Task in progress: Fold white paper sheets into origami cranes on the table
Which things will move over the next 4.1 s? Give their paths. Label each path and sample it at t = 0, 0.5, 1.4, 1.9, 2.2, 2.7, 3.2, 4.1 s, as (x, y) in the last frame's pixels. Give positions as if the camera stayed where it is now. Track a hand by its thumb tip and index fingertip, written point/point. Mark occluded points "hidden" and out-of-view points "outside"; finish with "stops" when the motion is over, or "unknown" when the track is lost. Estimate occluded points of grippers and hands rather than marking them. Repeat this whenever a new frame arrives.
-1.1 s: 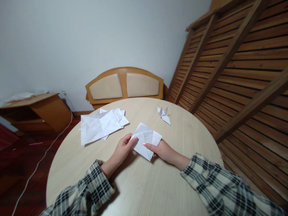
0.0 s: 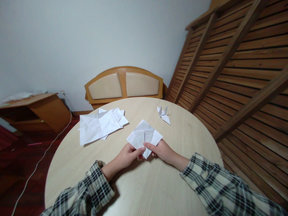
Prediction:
left hand: (146, 148)/(144, 155) (144, 146)/(144, 154) (146, 156)/(142, 165) (144, 146)/(143, 159) (143, 144)/(145, 142) (143, 144)/(145, 141) (144, 145)/(144, 142) (140, 140)/(139, 144)
right hand: (143, 143)/(144, 145) (142, 143)/(146, 150) (145, 139)/(148, 144) (145, 139)/(146, 142) (144, 140)/(146, 144) (143, 142)/(146, 147) (145, 138)/(149, 146) (148, 135)/(151, 144)

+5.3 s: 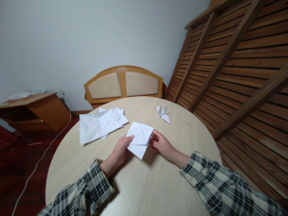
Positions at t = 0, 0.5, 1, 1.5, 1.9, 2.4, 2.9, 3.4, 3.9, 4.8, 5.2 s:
folded white origami paper: (140, 139) (147, 154) (142, 147) (142, 140) (142, 138) (141, 138) (141, 139) (142, 140) (143, 142) (140, 130) (140, 128)
left hand: (136, 136)/(138, 137) (145, 150)/(148, 152) (145, 149)/(148, 154) (143, 143)/(143, 144) (139, 138)/(141, 142) (139, 138)/(139, 137) (138, 138)/(135, 135) (134, 140)/(136, 131) (145, 152)/(144, 147) (142, 139)/(140, 134) (142, 136)/(142, 128)
right hand: (145, 141)/(143, 132) (144, 145)/(142, 142) (143, 152)/(147, 142) (144, 142)/(146, 136) (144, 140)/(146, 136) (145, 137)/(149, 135) (145, 139)/(149, 136) (147, 141)/(149, 135) (148, 142)/(148, 135) (152, 128)/(147, 128) (151, 126)/(147, 126)

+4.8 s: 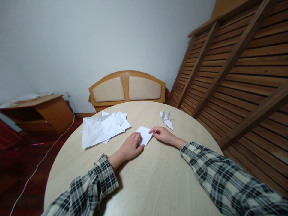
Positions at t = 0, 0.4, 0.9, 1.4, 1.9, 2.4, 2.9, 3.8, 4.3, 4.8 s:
left hand: (144, 145)/(143, 140) (144, 142)/(145, 134) (144, 143)/(145, 134) (144, 143)/(145, 135) (144, 142)/(145, 135) (144, 143)/(144, 133) (144, 142)/(147, 132) (144, 142)/(147, 136) stops
right hand: (155, 135)/(149, 134) (154, 132)/(149, 132) (153, 132)/(149, 132) (153, 132)/(149, 127) (152, 129)/(148, 129) (148, 129)/(148, 128) (147, 130)/(148, 129) (147, 130)/(147, 127) (145, 131)/(146, 128) (147, 130)/(146, 130)

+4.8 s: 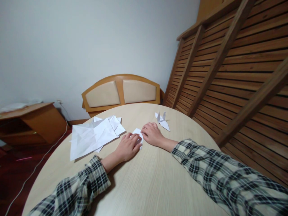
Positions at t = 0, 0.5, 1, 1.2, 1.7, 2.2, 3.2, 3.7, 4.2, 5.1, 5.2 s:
left hand: (141, 144)/(141, 139) (141, 145)/(141, 137) (141, 145)/(141, 135) (141, 145)/(140, 135) (142, 145)/(139, 135) (129, 140)/(135, 134) (128, 142)/(135, 134) (137, 143)/(138, 135) (137, 141)/(137, 136) (133, 140)/(134, 134) (134, 139)/(135, 136)
right hand: (143, 134)/(142, 134) (143, 136)/(138, 135) (143, 137)/(139, 135) (144, 136)/(142, 135) (143, 138)/(139, 134) (143, 138)/(139, 137) (146, 136)/(139, 136) (145, 134)/(141, 135) (140, 146)/(140, 138) (145, 139)/(142, 139) (145, 139)/(142, 139)

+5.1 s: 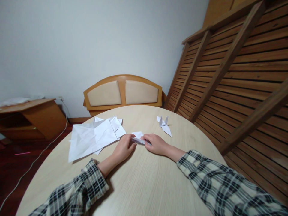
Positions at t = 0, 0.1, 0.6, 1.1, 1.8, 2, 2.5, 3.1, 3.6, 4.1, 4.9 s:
folded white origami paper: (139, 138) (138, 138) (138, 138) (138, 138) (140, 139) (140, 140) (140, 141) (140, 141) (142, 143) stops
left hand: (134, 144)/(135, 138) (134, 143)/(136, 140) (131, 140)/(134, 138) (130, 144)/(136, 138) (137, 144)/(140, 145) (138, 145)/(139, 144) (138, 146)/(137, 145) (140, 149)/(139, 139) (141, 152)/(143, 144) (143, 153)/(145, 145) (138, 151)/(144, 147)
right hand: (145, 143)/(143, 143) (146, 143)/(143, 143) (143, 142)/(142, 143) (145, 142)/(139, 142) (146, 143)/(140, 145) (146, 145)/(139, 146) (147, 145)/(141, 147) (146, 143)/(142, 147) (144, 138)/(143, 133) (144, 139)/(141, 133) (146, 139)/(140, 133)

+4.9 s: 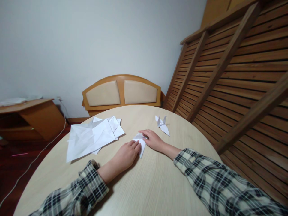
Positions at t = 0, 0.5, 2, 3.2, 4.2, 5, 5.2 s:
left hand: (136, 150)/(142, 146) (137, 150)/(142, 147) (136, 152)/(142, 147) (135, 148)/(140, 139) stops
right hand: (144, 138)/(138, 133) (144, 140)/(138, 141) (145, 136)/(142, 133) (144, 131)/(145, 138) (142, 136)/(147, 142) (141, 141)/(142, 142) (142, 141)/(142, 142)

